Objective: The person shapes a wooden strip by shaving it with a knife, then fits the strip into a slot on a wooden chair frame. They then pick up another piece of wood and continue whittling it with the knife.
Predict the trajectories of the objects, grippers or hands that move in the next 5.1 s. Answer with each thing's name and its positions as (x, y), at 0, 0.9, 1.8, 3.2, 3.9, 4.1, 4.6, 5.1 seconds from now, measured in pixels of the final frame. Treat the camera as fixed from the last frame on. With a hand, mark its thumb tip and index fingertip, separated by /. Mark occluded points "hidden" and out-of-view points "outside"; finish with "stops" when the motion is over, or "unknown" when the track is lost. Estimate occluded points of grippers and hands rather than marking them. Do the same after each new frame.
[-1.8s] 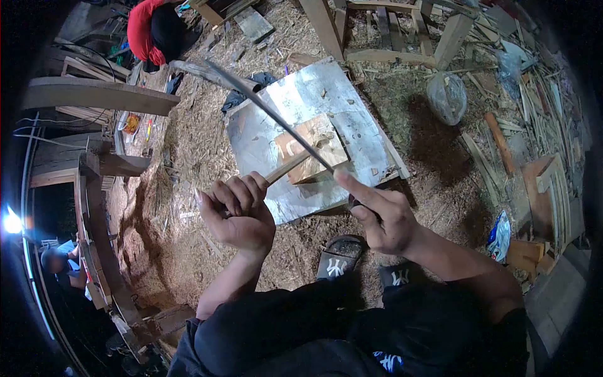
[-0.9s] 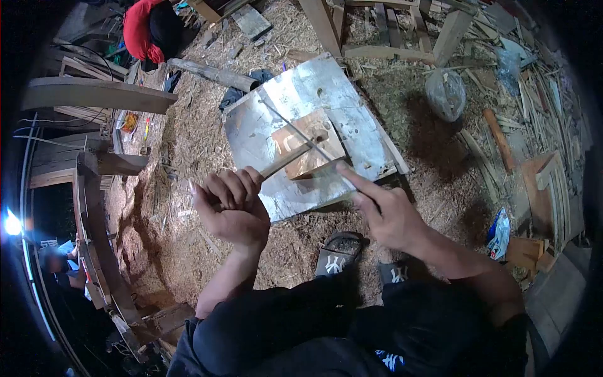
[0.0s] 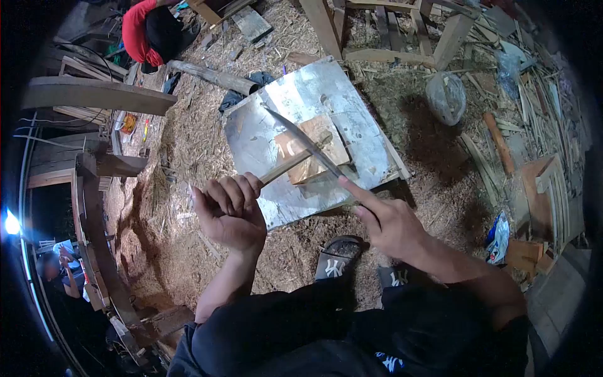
large knife with black handle: (318, 155) (351, 107) (366, 113) (381, 118) (325, 146) (329, 141) stops
thin wooden strip: (268, 177) (282, 167) (290, 168) (291, 175) (278, 167) stops
left hand: (186, 184)/(223, 209) (174, 170)/(214, 190) (189, 158)/(222, 185) (158, 180)/(204, 205) (189, 186)/(239, 205) (206, 189)/(252, 215) (196, 181)/(236, 202) (206, 189)/(243, 205)
right hand: (362, 206)/(348, 173) (346, 158)/(356, 150) (354, 155)/(360, 149) (366, 158)/(371, 149) (363, 193)/(357, 158) (360, 187)/(353, 149) (359, 182)/(350, 147) (356, 180)/(345, 149)

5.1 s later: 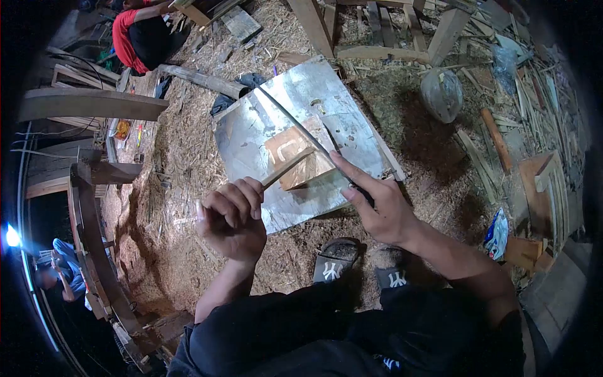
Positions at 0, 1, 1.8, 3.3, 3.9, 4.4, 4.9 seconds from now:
large knife with black handle: (317, 144) (353, 129) (383, 138) (381, 140) (375, 147) (312, 134) (292, 142)
thin wooden strip: (266, 182) (294, 155) (272, 142) (243, 153) (229, 150) (246, 167) (249, 173)
left hand: (193, 207)/(231, 220) (230, 121)/(255, 112) (290, 128)/(287, 123) (188, 163)/(193, 154) (165, 144)/(201, 141) (162, 188)/(210, 209) (179, 185)/(213, 214)
right hand: (349, 188)/(336, 155) (339, 187)/(350, 179) (369, 169)/(375, 166) (368, 169)/(373, 168) (369, 182)/(373, 174) (351, 192)/(340, 145) (334, 189)/(319, 154)

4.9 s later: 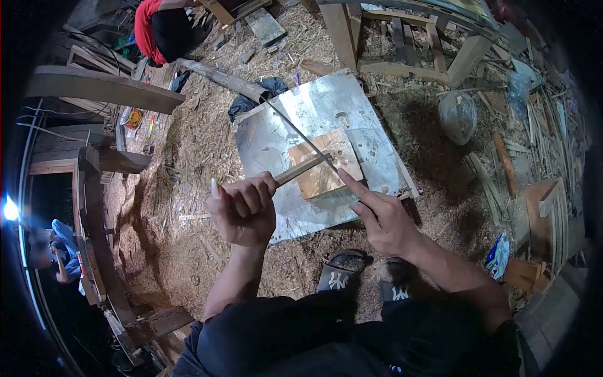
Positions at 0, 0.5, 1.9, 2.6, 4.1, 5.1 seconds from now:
large knife with black handle: (320, 154) (322, 152) (345, 115) (327, 154) (335, 157) (346, 151)
left hand: (207, 185)/(238, 217) (212, 175)/(239, 206) (214, 171)/(247, 205) (212, 178)/(250, 208) (205, 175)/(242, 200) (207, 177)/(245, 201)
right hand: (357, 203)/(346, 167) (355, 198)/(344, 165) (386, 189)/(373, 146) (360, 200)/(349, 169) (365, 197)/(352, 166) (373, 200)/(363, 167)

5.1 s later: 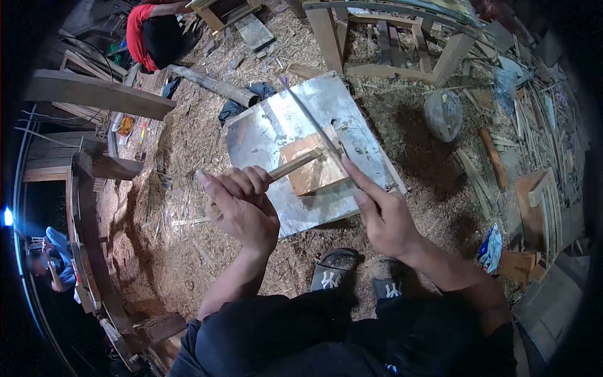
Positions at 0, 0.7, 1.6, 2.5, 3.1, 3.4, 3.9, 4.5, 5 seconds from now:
large knife with black handle: (332, 149) (324, 160) (314, 144) (337, 161) (324, 152) (325, 141) (325, 134) (334, 125) (336, 142)
thin wooden strip: (271, 176) (270, 176) (272, 175) (276, 178) (279, 184) (284, 182) (287, 180) (291, 177) (281, 179)
left hand: (199, 174)/(235, 197) (200, 172)/(237, 197) (199, 172)/(237, 193) (198, 195)/(247, 215) (210, 194)/(246, 225) (216, 191)/(249, 224) (216, 184)/(253, 222) (218, 176)/(256, 216) (208, 186)/(248, 220)
right hand: (360, 195)/(348, 164) (355, 203)/(345, 171) (363, 222)/(359, 183) (362, 205)/(354, 173) (358, 204)/(349, 167) (358, 199)/(348, 160) (358, 194)/(351, 150) (365, 200)/(363, 155) (362, 186)/(353, 154)

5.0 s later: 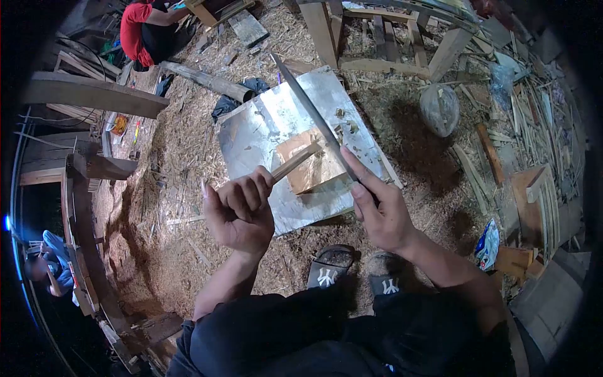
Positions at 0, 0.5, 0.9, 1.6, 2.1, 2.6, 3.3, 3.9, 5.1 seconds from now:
large knife with black handle: (330, 138) (320, 137) (319, 147) (316, 150) (321, 148) (331, 146) (334, 158) (360, 127) (336, 162)
thin wooden strip: (274, 176) (275, 176) (276, 176) (279, 175) (280, 175) (285, 170) stops
right hand: (358, 183)/(347, 150) (348, 184)/(338, 149) (345, 193)/(337, 158) (345, 193)/(333, 165) (351, 189)/(341, 160) (359, 191)/(346, 158) (358, 194)/(349, 165) (388, 191)/(379, 139) (367, 205)/(361, 168)

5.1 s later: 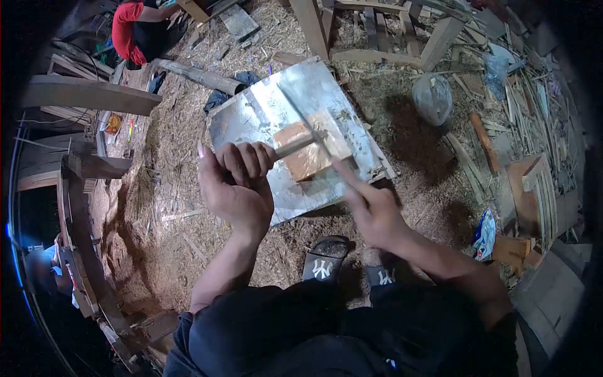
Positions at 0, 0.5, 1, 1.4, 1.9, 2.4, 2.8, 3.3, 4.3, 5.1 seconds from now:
large knife with black handle: (324, 148) (331, 146) (332, 144) (333, 145) (350, 160) (348, 159) (329, 141) (328, 162) (331, 160) (358, 133)
thin wooden strip: (275, 155) (276, 156) (273, 156) (271, 155) (255, 152) (268, 169) (279, 173) (276, 171) (276, 170) (278, 154)
right hand: (357, 191)/(349, 153) (353, 182)/(343, 153) (355, 186)/(345, 155) (352, 187)/(345, 154) (369, 168)/(356, 181) (363, 185)/(363, 214) (357, 196)/(364, 207) (353, 194)/(363, 206) (355, 193)/(367, 207) (361, 186)/(368, 205)

